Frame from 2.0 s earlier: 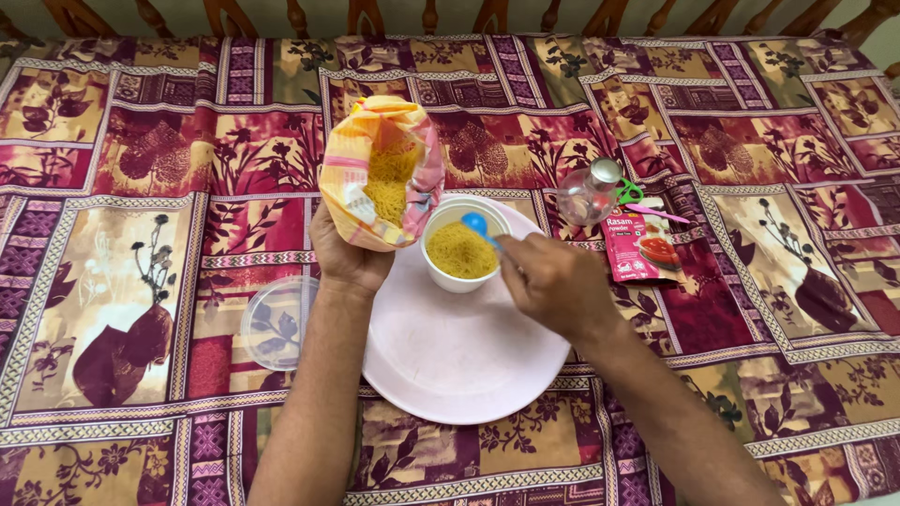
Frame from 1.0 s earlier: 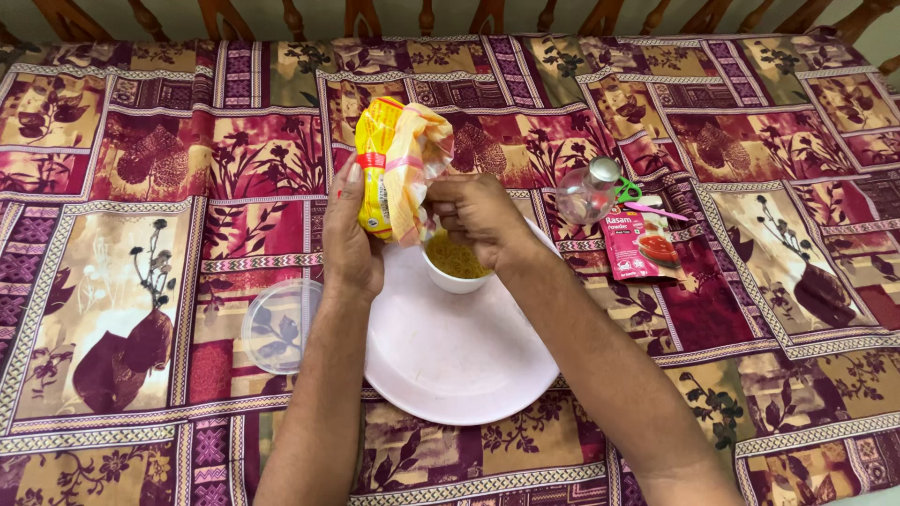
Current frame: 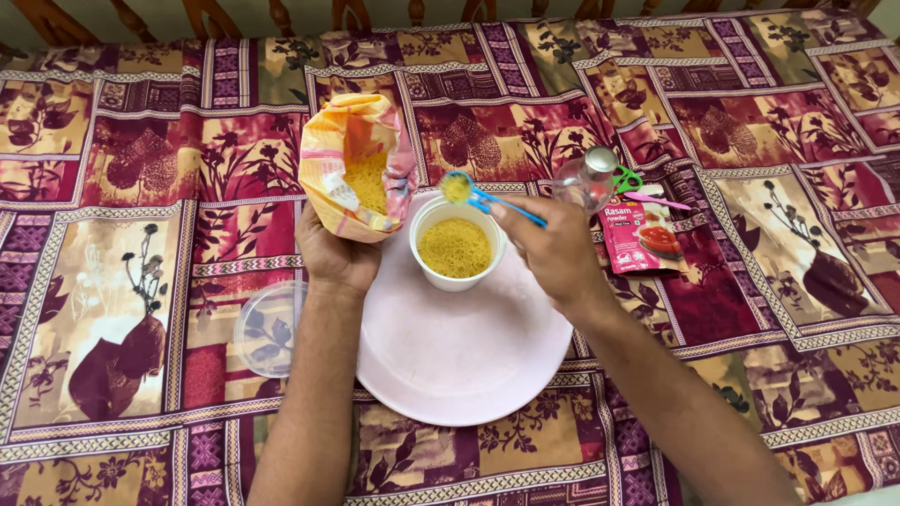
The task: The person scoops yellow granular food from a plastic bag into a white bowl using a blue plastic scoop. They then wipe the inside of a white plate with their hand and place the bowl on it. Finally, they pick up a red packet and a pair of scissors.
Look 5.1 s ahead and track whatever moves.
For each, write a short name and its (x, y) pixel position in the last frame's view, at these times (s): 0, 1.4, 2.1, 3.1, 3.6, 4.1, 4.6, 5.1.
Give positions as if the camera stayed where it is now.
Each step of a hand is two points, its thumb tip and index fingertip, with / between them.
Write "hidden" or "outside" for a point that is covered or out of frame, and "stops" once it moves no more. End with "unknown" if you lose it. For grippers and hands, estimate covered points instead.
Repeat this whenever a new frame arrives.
yellow and orange plastic food bag: (359, 166) (389, 168) (368, 172) (384, 173) (385, 174) (372, 172) (364, 169) (361, 168)
small blue plastic scoop: (481, 200) hidden (439, 193) (409, 191) (404, 189) (399, 188) (475, 206) (458, 211)
left hand: (317, 184)/(345, 154) (332, 178)/(362, 160) (324, 184)/(357, 157) (327, 179)/(362, 160) (330, 177)/(367, 164) (316, 178)/(355, 153) (317, 182)/(346, 151) (303, 179)/(348, 130)
right hand: (497, 211)/(488, 206) (396, 182)/(398, 205) (465, 199)/(450, 206) (418, 205)/(426, 214) (399, 190)/(395, 206) (424, 191)/(418, 203) (494, 216)/(479, 212) (481, 233)/(475, 216)

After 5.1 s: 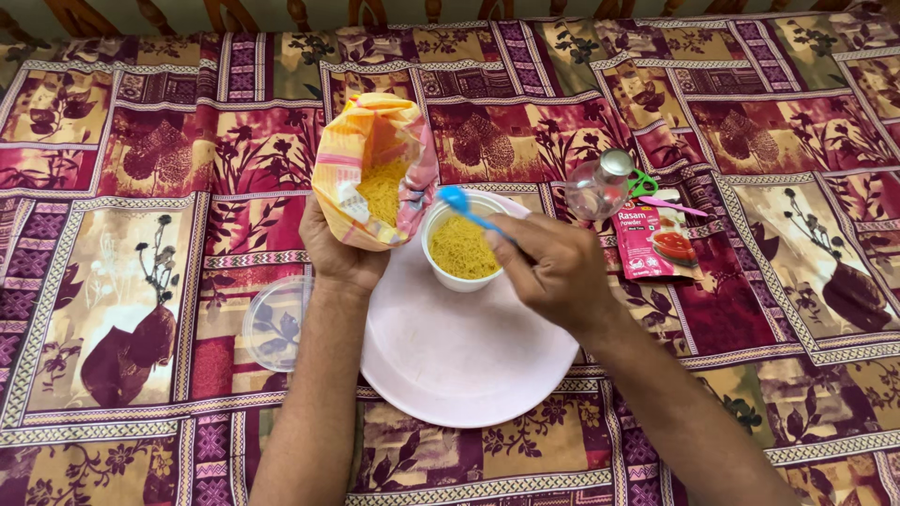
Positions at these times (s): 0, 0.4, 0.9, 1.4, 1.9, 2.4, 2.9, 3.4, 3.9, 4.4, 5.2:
yellow and orange plastic food bag: (375, 169) (398, 173) (386, 169) (393, 170) (395, 168) (387, 170) (388, 174) stops
small blue plastic scoop: (471, 214) (408, 223) (408, 170) (413, 177) (414, 179) (458, 190) (489, 227) (404, 222) (425, 160) (412, 192) (447, 190)
left hand: (318, 178)/(364, 131) (342, 187)/(370, 169) (337, 188)/(363, 164) (341, 181)/(368, 163) (339, 180)/(370, 161) (340, 182)/(374, 154) (340, 185)/(371, 160) (348, 188)/(379, 168) (343, 186)/(376, 165) (342, 181)/(371, 163) (347, 188)/(377, 164)
right hand: (493, 236)/(487, 219) (427, 236)/(430, 239) (421, 199)/(421, 175) (418, 184)/(421, 202) (431, 179)/(426, 189) (489, 194)/(479, 208) (511, 247)/(502, 232) (430, 236)/(420, 228) (437, 183)/(440, 176) (412, 200)/(418, 211) (476, 195)/(464, 203)

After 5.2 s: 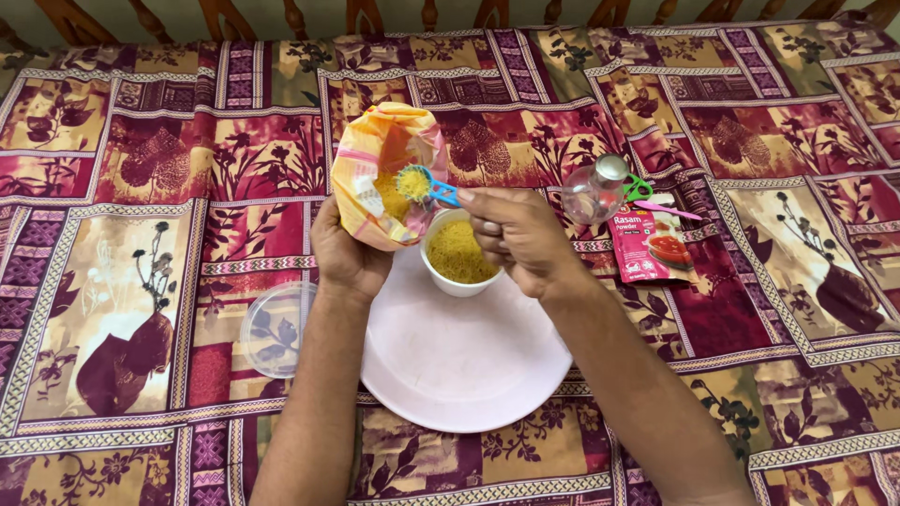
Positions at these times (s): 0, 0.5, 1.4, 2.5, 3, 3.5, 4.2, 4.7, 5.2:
yellow and orange plastic food bag: (390, 174) (376, 171) (392, 172) (391, 176) (390, 182) (394, 181) (367, 175) (376, 179) (387, 169)
small blue plastic scoop: (442, 191) (475, 231) (396, 201) (419, 200) (447, 201) (468, 201) (470, 236) (403, 233) (378, 213)
left hand: (342, 191)/(371, 166) (326, 189)/(355, 162) (336, 186)/(365, 175) (335, 185)/(370, 162) (343, 184)/(385, 157) (349, 185)/(386, 162) (310, 189)/(348, 159) (324, 191)/(361, 165) (339, 189)/(364, 175)
right hand: (470, 196)/(459, 204) (494, 249)/(486, 230) (394, 212)/(409, 215) (440, 201)/(433, 217) (471, 204)/(453, 210) (495, 202)/(483, 213) (492, 260)/(483, 239) (418, 247)/(410, 239) (407, 244)/(403, 238)

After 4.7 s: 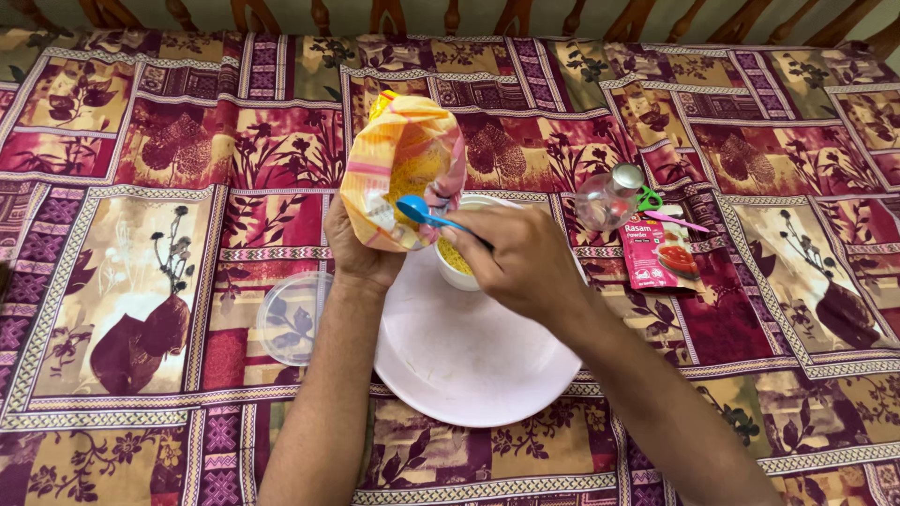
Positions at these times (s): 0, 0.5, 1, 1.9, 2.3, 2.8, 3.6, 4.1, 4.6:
yellow and orange plastic food bag: (402, 169) (410, 161) (414, 163) (424, 159) (420, 161) (397, 162) (394, 165) (411, 167) (403, 161)
small blue plastic scoop: (435, 221) (406, 201) (439, 170) (435, 180) (434, 184) (468, 174) (516, 207) (435, 224) (399, 195)
left hand: (351, 178)/(389, 154) (362, 178)/(388, 166) (358, 174)/(389, 156) (363, 159)/(392, 148) (355, 166)/(394, 150) (349, 173)/(380, 146) (346, 179)/(373, 157) (360, 180)/(391, 160) (357, 183)/(379, 168)
right hand: (449, 235)/(440, 227) (433, 233)/(429, 227) (449, 190)/(451, 178) (444, 199)/(424, 202) (452, 190)/(439, 202) (498, 184)/(493, 199) (533, 225)/(525, 210) (447, 240)/(438, 222) (428, 226)/(423, 216)

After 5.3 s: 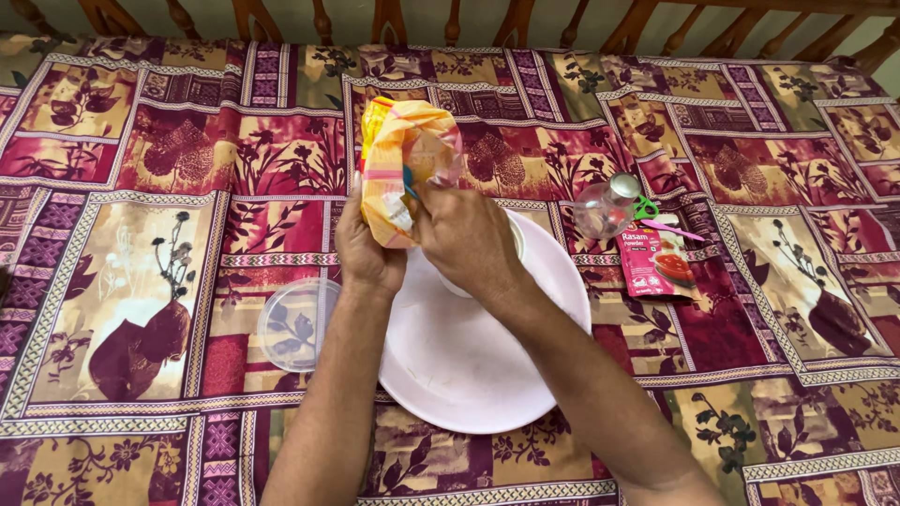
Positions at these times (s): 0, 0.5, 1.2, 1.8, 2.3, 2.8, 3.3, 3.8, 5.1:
yellow and orange plastic food bag: (406, 167) (415, 168) (410, 175) (394, 172) (411, 175) (412, 175) (408, 170) (400, 171) (369, 178)
small blue plastic scoop: (409, 184) (430, 188) (460, 193) (497, 242) (425, 193) (429, 200) (430, 196) (431, 193) (498, 240)
left hand: (354, 183)/(382, 167) (371, 178)/(375, 154) (363, 189)/(397, 167) (348, 190)/(379, 167) (363, 188)/(390, 168) (360, 186)/(390, 166) (353, 180)/(378, 162) (353, 184)/(381, 161) (329, 182)/(370, 145)
right hand: (413, 202)/(417, 201) (433, 185)/(430, 202) (490, 202)/(491, 214) (520, 267)/(510, 246) (439, 223)/(441, 196) (450, 224)/(441, 207) (425, 206)/(413, 205) (452, 195)/(460, 215) (512, 254)/(507, 241)

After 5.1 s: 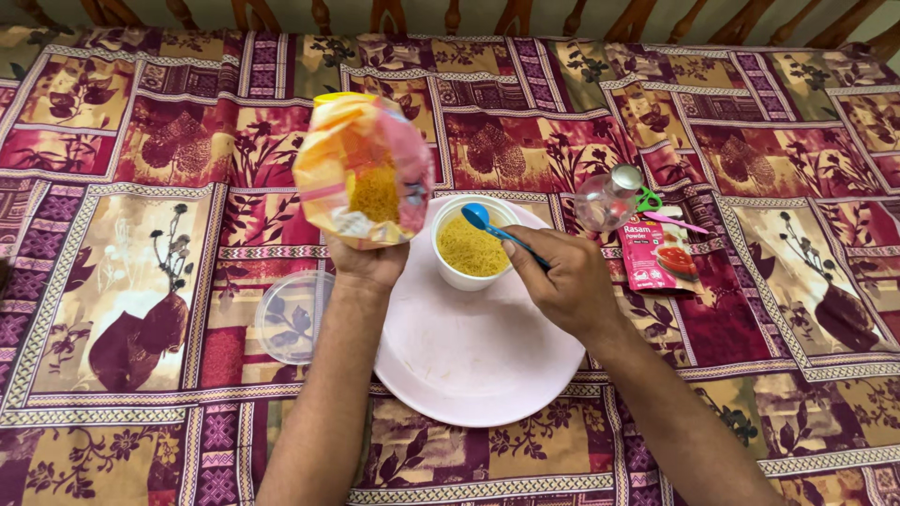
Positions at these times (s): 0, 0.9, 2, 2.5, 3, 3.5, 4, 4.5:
yellow and orange plastic food bag: (364, 169) (422, 162) (394, 163) (402, 170) (395, 160) (402, 158) (412, 149) (397, 160)
small blue plastic scoop: (495, 231) (423, 180) (408, 208) (400, 218) (397, 190) (408, 171) (423, 176) (439, 182)
left hand: (324, 173)/(365, 135) (364, 171)/(401, 161) (351, 186)/(373, 170) (357, 187)/(382, 168) (352, 184)/(373, 167) (347, 180)/(370, 163) (355, 168)/(372, 144) (350, 177)/(380, 153)
right hand: (509, 245)/(505, 231) (440, 209)/(437, 201) (422, 214)/(416, 210) (434, 237)/(431, 243) (426, 216)/(419, 205) (414, 191)/(417, 185) (428, 181)/(411, 184) (464, 192)/(455, 200)

